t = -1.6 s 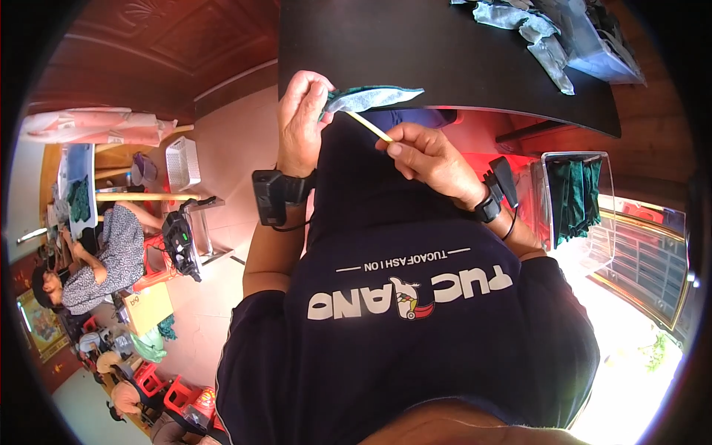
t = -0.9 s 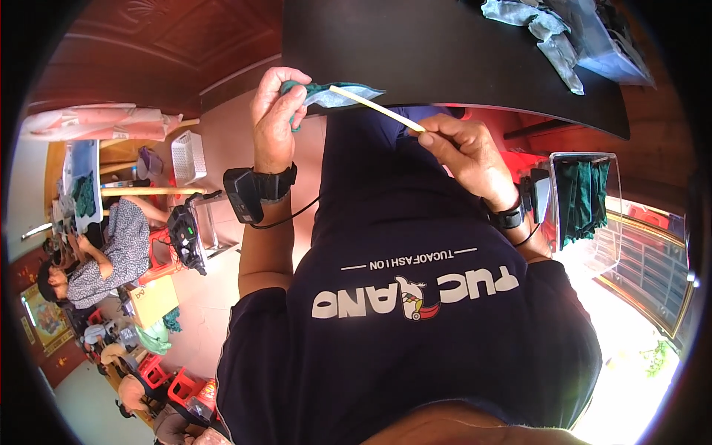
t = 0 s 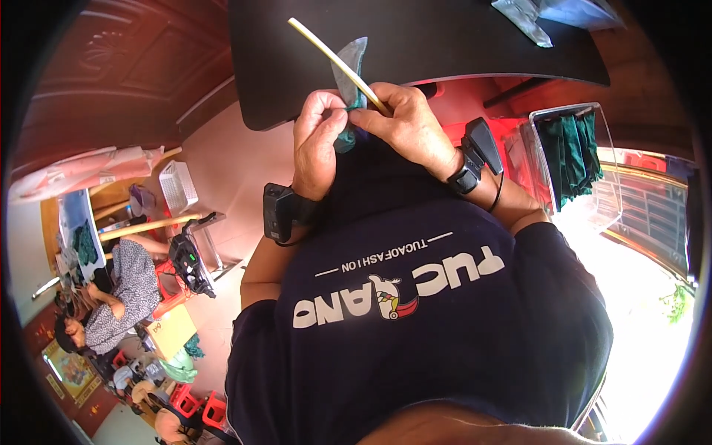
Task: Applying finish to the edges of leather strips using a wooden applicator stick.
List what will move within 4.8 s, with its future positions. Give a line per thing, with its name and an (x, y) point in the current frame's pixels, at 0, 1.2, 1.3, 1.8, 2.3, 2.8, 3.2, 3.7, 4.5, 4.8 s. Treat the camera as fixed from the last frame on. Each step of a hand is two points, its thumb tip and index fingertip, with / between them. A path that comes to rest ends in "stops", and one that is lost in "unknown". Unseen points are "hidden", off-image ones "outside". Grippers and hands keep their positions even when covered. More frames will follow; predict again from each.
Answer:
green and grey fabric strip: (353, 91) (307, 101) (306, 102) (294, 102) (288, 93) (289, 85) (294, 105) (305, 112) (308, 110) (292, 110)
thin wooden stick: (339, 65) (346, 110) (345, 110) (328, 111) (336, 106) (335, 106) (343, 109) (342, 119) (331, 119) (331, 109)
left hand: (343, 111)/(346, 110) (285, 113)/(292, 102) (284, 113)/(290, 103) (282, 109)/(280, 97) (293, 111)/(282, 103) (300, 108)/(280, 87) (269, 114)/(283, 100) (285, 107)/(307, 106) (287, 96)/(304, 88) (262, 100)/(283, 90)
right hand: (354, 115)/(358, 111) (394, 118)/(388, 112) (392, 118)/(388, 112) (372, 129)/(377, 132) (372, 119)/(375, 122) (371, 121)/(373, 120) (393, 120)/(392, 116) (384, 127)/(384, 126) (364, 128)/(357, 149) (378, 123)/(373, 127)

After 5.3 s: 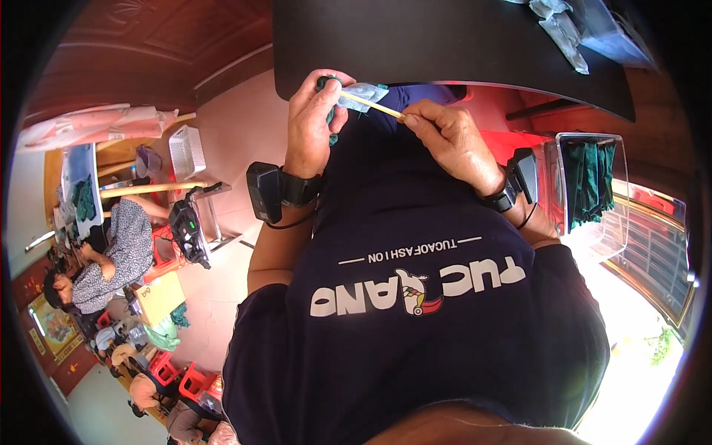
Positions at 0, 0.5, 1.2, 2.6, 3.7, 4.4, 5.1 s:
green and grey fabric strip: (343, 95) (342, 95) (328, 86) (322, 91) (329, 96) (317, 100) (334, 105)
thin wooden stick: (372, 105) (376, 117) (368, 99) (365, 104) (361, 95) (363, 101) (367, 111)
left hand: (331, 80)/(351, 82) (359, 90)/(380, 84) (312, 76)/(334, 73) (303, 76)/(331, 79) (313, 81)/(347, 78) (295, 81)/(333, 87) (324, 92)/(353, 91)
right hand: (410, 118)/(405, 118) (397, 122)/(387, 140) (409, 119)/(403, 126) (407, 120)/(406, 123) (396, 113)/(395, 118) (405, 122)/(403, 122) (397, 125)/(393, 131)

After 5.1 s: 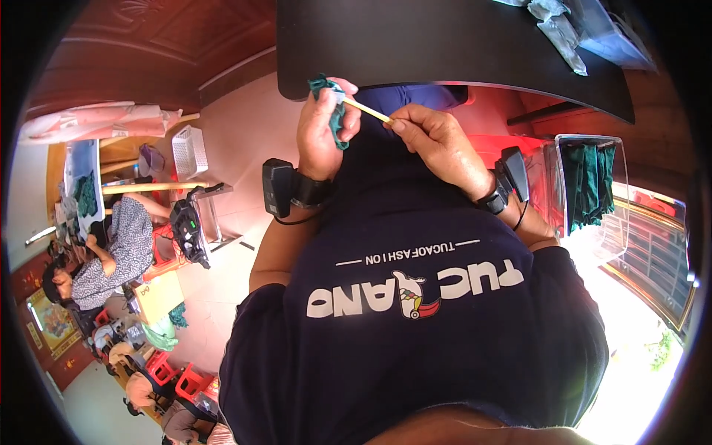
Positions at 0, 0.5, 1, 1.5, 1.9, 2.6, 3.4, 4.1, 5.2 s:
green and grey fabric strip: (335, 103) (321, 108) (334, 99) (316, 104) (332, 107) (358, 95) (349, 66) (388, 90) (354, 87)
thin wooden stick: (367, 110) (363, 114) (367, 113) (368, 104) (368, 110) (387, 113) (383, 90) (415, 117) (392, 119)
left hand: (325, 90)/(354, 90) (305, 96)/(341, 99) (357, 104)/(368, 102) (306, 95)/(337, 83) (326, 99)/(356, 92) (366, 100)/(385, 94) (377, 110)/(390, 97) (330, 113)/(336, 74) (324, 77)/(349, 62)
right hand: (397, 123)/(393, 130) (402, 130)/(398, 133) (394, 129)/(384, 135) (411, 126)/(405, 127) (407, 126)/(403, 126) (398, 121)/(392, 125) (404, 116)/(396, 117) (427, 129)/(414, 123) (403, 140)/(402, 140)

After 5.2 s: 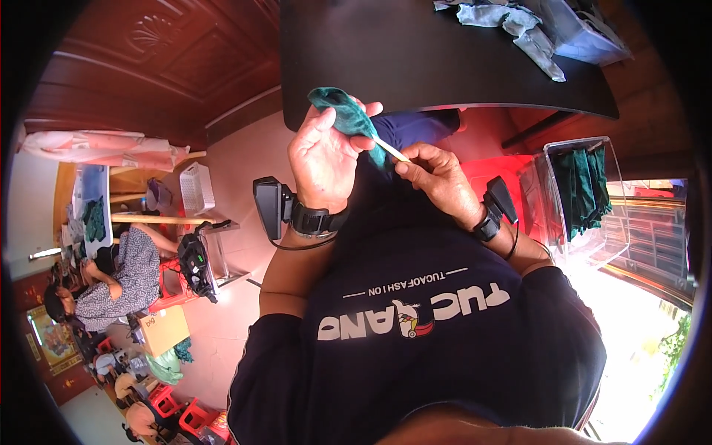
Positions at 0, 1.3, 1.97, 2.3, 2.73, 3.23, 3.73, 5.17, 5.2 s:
green and grey fabric strip: (350, 119) (315, 144) (323, 144) (321, 146) (318, 148) (312, 152) (323, 149) (312, 161) (312, 161)
thin wooden stick: (387, 148) (369, 162) (370, 158) (370, 154) (365, 159) (363, 162) (366, 162) (359, 169) (359, 169)
left hand: (324, 111)/(344, 97) (287, 148)/(303, 130) (301, 146)/(310, 133) (285, 151)/(296, 130) (283, 147)/(299, 135) (277, 148)/(293, 136) (290, 147)/(304, 130) (281, 156)/(289, 138) (280, 156)/(289, 139)
right hand: (399, 167)/(397, 167) (386, 181)/(380, 176) (390, 173)/(383, 175) (389, 172)/(384, 169) (386, 175)/(378, 168) (385, 177)/(376, 173) (384, 181)/(374, 182) (382, 184)/(375, 189) (382, 184)/(375, 189)

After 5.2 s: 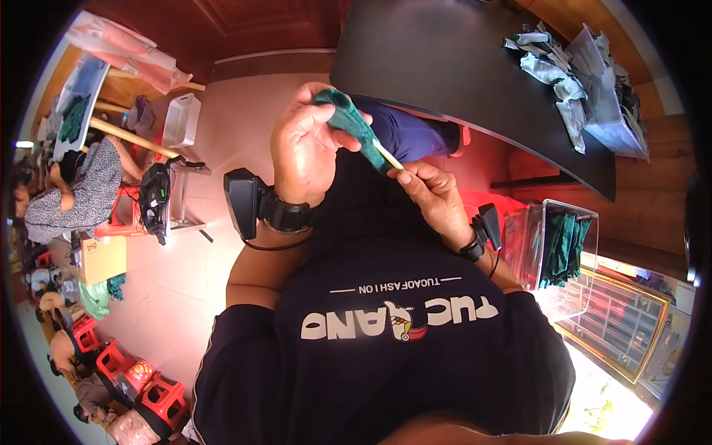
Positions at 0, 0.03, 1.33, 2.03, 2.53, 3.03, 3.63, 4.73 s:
green and grey fabric strip: (353, 123) (353, 124) (363, 119) (363, 126) (366, 130) (365, 128) (367, 132) (375, 134)
thin wooden stick: (384, 152) (384, 153) (392, 154) (394, 160) (397, 164) (393, 160) (395, 161) (403, 159)
left hand: (324, 105)/(339, 90) (322, 104)/(337, 92) (330, 103)/(347, 99) (329, 114)/(358, 106) (342, 122)/(372, 117) (342, 114)/(359, 115) (346, 118)/(363, 120) (349, 113)/(367, 110)
right hand: (402, 175)/(391, 178) (402, 175)/(390, 178) (407, 174)/(392, 189) (410, 179)/(398, 186) (410, 181)/(398, 190) (411, 178)/(398, 189) (409, 178)/(397, 186) (418, 173)/(409, 180)

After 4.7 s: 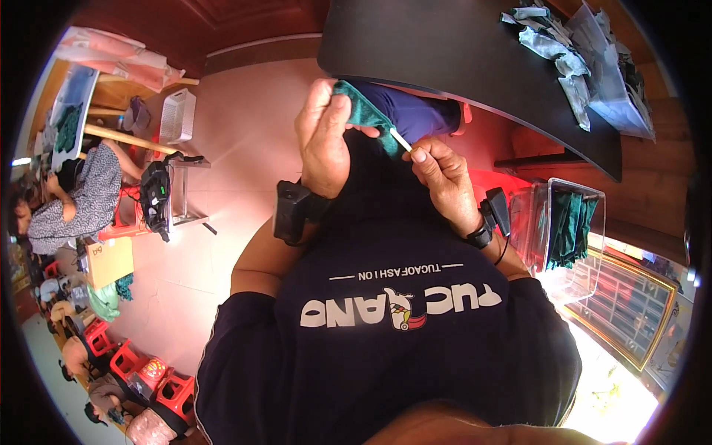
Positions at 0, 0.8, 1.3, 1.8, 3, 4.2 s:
green and grey fabric strip: (366, 115) (360, 110) (367, 124) (361, 117) (361, 122) (348, 129)
thin wooden stick: (399, 139) (399, 135) (396, 145) (398, 136) (390, 142) (382, 148)
left hand: (337, 95)/(357, 90) (333, 92)/(353, 89) (346, 99)/(363, 107) (334, 96)/(355, 100) (338, 100)/(356, 97) (317, 117)/(338, 117)
right hand: (416, 154)/(407, 161) (411, 155)/(412, 151) (407, 159)/(401, 168) (408, 156)/(412, 151) (399, 159)/(393, 161) (399, 168)/(395, 175)

